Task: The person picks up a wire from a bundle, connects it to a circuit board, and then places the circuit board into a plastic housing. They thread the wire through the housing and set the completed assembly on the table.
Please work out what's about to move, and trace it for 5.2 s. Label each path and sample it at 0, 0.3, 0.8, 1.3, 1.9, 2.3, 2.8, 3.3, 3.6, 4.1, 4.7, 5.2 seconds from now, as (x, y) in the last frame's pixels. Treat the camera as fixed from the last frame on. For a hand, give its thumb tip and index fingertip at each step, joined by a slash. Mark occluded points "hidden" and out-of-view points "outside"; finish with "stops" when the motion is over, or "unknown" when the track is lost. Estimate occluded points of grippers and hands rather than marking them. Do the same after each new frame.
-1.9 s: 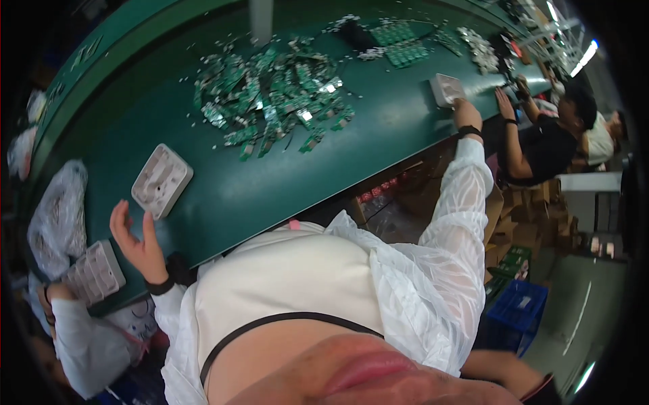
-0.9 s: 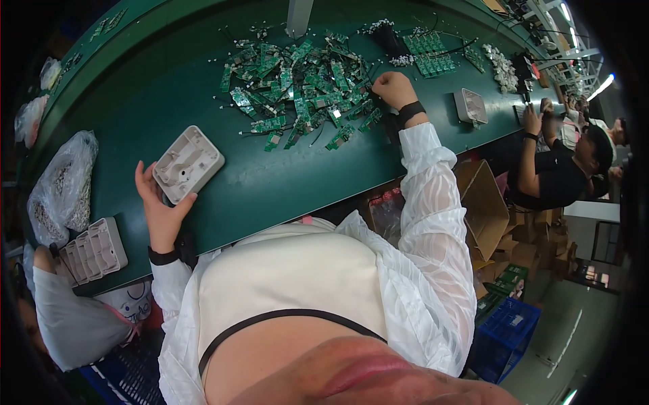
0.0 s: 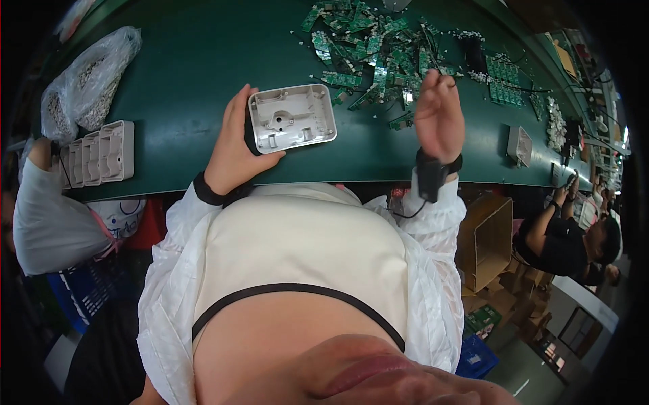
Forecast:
white plastic housing: (292, 118) (299, 123) (304, 120) (311, 116) (312, 114) (314, 116) (335, 109) (364, 109) (419, 118) (498, 132) (507, 131) (509, 132)
white plastic housing: (119, 150) (119, 150) (119, 150) (119, 150) (119, 150) (119, 150) (119, 150) (119, 150) (119, 150) (119, 150) (119, 150) (291, 19)
green circuit board with wire: (409, 93) (397, 105) (354, 117) (352, 119) (348, 109) (339, 133) (344, 156) (392, 163) (433, 166) (496, 155) (504, 155) (513, 154)
left hand: (277, 151)/(250, 84) (285, 154)/(264, 92) (296, 150)/(273, 88) (304, 144)/(283, 83) (303, 144)/(280, 80) (305, 144)/(283, 80) (324, 148)/(303, 75) (348, 144)/(334, 70) (368, 153)/(372, 79) (265, 64)/(259, 31) (265, 49)/(276, 24) (266, 48)/(270, 34)
right hand: (439, 89)/(441, 83) (343, 125)/(342, 118) (313, 136)/(310, 128) (314, 133)/(311, 127) (353, 125)/(359, 110) (356, 140)/(349, 128) (348, 166)/(344, 156) (357, 155)/(358, 146) (423, 158)/(420, 151) (497, 151)/(498, 146) (510, 152)/(511, 144) (408, 127)/(410, 112)

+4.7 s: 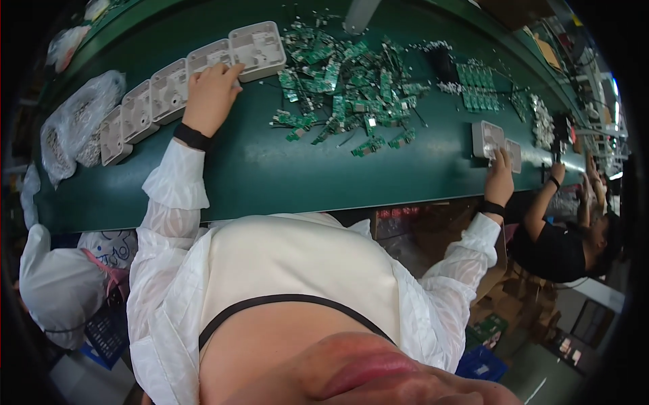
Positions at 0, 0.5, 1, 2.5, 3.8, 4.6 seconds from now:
white plastic housing: (258, 51) (260, 56) (255, 50) (245, 174) (282, 176) (285, 175)
white plastic housing: (210, 63) (213, 66) (210, 65) (203, 145) stops
green circuit board with wire: (368, 147) (370, 148) (428, 177) (381, 142) (360, 167) (326, 161)
left hand: (236, 88)/(244, 63) (237, 87)/(239, 73) (235, 82)/(232, 70) (204, 192)/(214, 182) (280, 206)/(261, 148) (283, 206)/(265, 147)
right hand: (493, 163)/(493, 154) (377, 152)/(377, 136) (434, 182)/(435, 169) (418, 153)/(418, 147) (312, 179)/(313, 171) (303, 182)/(301, 170)

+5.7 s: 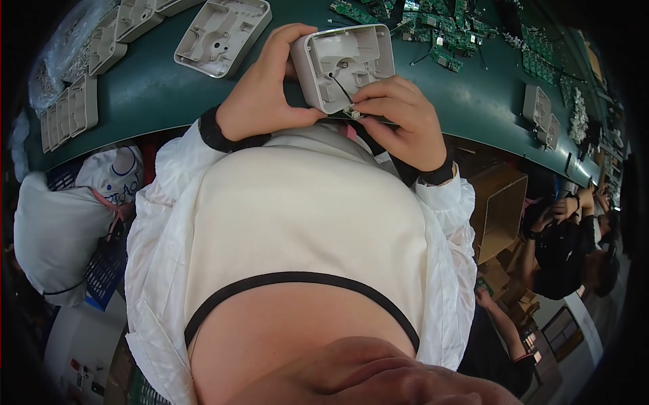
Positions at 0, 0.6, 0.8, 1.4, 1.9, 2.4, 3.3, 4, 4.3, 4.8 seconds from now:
white plastic housing: (345, 67) (349, 65) (363, 69) (518, 93) (527, 97) (531, 102) stops
white plastic housing: (222, 36) (222, 36) (222, 36) (222, 36) (223, 35) (267, 44) (276, 41) stops
green circuit board with wire: (354, 112) (351, 119) (364, 123) (517, 116) (524, 119) (532, 123) hidden hidden hidden hidden
green circuit board with wire: hidden hidden hidden hidden hidden outside (396, 31) (319, 15) (306, 17) (299, 45)
left hand: (321, 110)/(313, 30) (322, 113)/(318, 31) (328, 114)/(324, 27) (225, 88)/(175, 27) (228, 78)/(176, 30) (251, 91)/(221, 22) (263, 91)/(228, 23) (277, 95)/(243, 21) (276, 95)/(244, 24) (268, 96)/(240, 23)
right hand: (366, 123)/(361, 111) (348, 113)/(352, 103) (367, 121)/(365, 113) (513, 113)/(514, 109) (526, 109)/(529, 101) outside (395, 43)/(387, 32) (290, 61)/(289, 53) (305, 57)/(304, 47) (316, 56)/(306, 39)

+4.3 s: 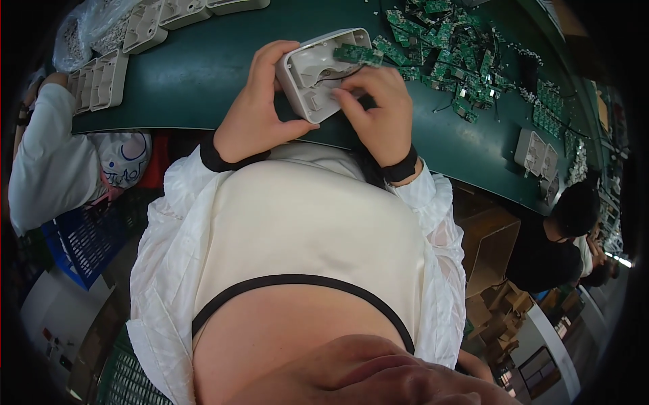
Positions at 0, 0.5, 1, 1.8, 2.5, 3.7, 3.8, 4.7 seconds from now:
white plastic housing: (324, 74) (322, 73) (319, 69) (368, 70) (522, 156) (557, 186) stops
white plastic housing: (238, 4) (238, 4) (238, 4) (238, 4) outside (309, 75) (307, 76) (347, 87)
white plastic housing: (184, 11) (184, 11) (184, 11) (184, 11) outside (265, 25) stops
green circuit board with wire: (358, 55) (353, 86) (331, 110) (353, 121) (502, 172) (518, 180) (518, 180) hidden
green circuit board with wire: hidden hidden hidden hidden hidden (463, 91) (463, 91) (423, 52)
left hand: (313, 121)/(299, 46) (305, 121)/(293, 43) (305, 118)/(285, 39) (294, 107)/(282, 28) (260, 4)/outside (281, 114)/(286, 68) (281, 115)/(286, 70) (313, 124)/(331, 71)
right hand: (346, 90)/(347, 81) (358, 94)/(357, 79) (340, 122)/(341, 114) (373, 122)/(359, 112) (503, 170)/(504, 163) (467, 80)/(466, 69) (468, 80)/(466, 69) (475, 67)/(467, 60)

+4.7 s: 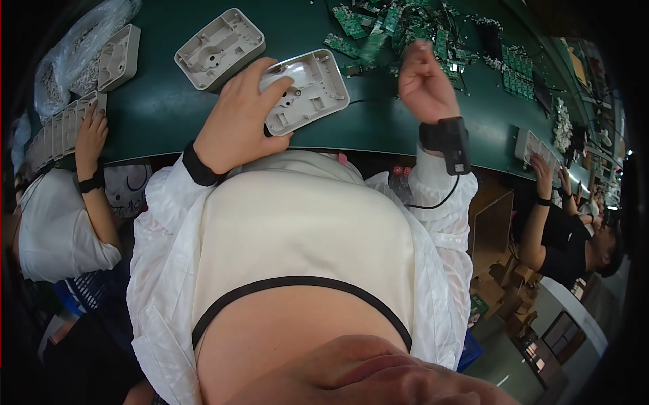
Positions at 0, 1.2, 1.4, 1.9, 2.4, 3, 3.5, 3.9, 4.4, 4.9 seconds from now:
white plastic housing: (304, 91) (313, 87) (314, 89) (314, 86) (313, 86) (303, 84) (302, 84) (317, 87) (514, 120) (524, 131)
green circuit board with wire: (376, 43) (372, 69) (361, 75) (363, 69) (360, 85) (314, 122) (309, 128) (327, 145) (509, 144) hidden
left hand: (282, 131)/(289, 79) (302, 123)/(281, 53) (305, 124)/(287, 54) (298, 122)/(282, 52) (298, 121)/(282, 53) (297, 124)/(272, 55) (295, 127)/(270, 59) (252, 128)/(227, 48) (207, 95)/(181, 39) (214, 93)/(182, 40)
right hand: (430, 45)/(421, 41) (324, 97)/(325, 87) (314, 104)/(313, 94) (351, 109)/(352, 93) (358, 94)/(366, 79) (325, 133)/(326, 125) (312, 120)/(309, 110) (341, 136)/(331, 128) (512, 140)/(511, 136) (525, 144)/(526, 139)

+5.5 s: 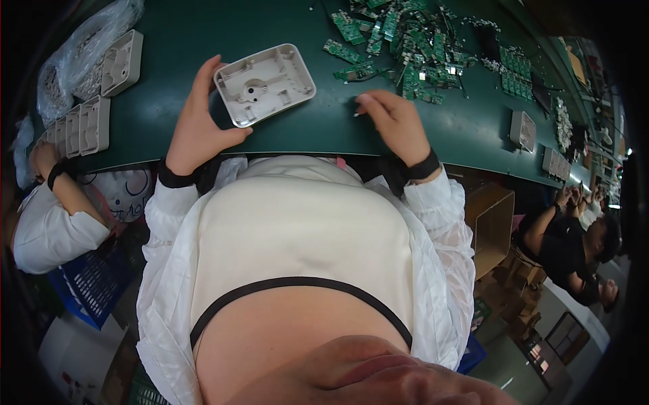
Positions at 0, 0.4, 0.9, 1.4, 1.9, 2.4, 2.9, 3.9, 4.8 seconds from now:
white plastic housing: (265, 85) (271, 85) (276, 80) (277, 78) (280, 77) (280, 81) (283, 81) (282, 82) (281, 77)
green circuit board with wire: (408, 86) (424, 87) (388, 63) (355, 72) (332, 47) (323, 53) (325, 53) (330, 96) (303, 117)
left hand: (244, 126)/(220, 57) (253, 124)/(229, 55) (256, 120)/(233, 52) (259, 118)/(236, 56) (271, 122)/(247, 53) stops
right hand: (361, 103)/(359, 94) (429, 107)/(420, 103) (428, 78)/(418, 77) (372, 68)/(365, 63) (297, 88)/(297, 82) (287, 95)/(286, 89) (325, 63)/(330, 48) (321, 102)/(312, 86) (305, 122)/(304, 111)

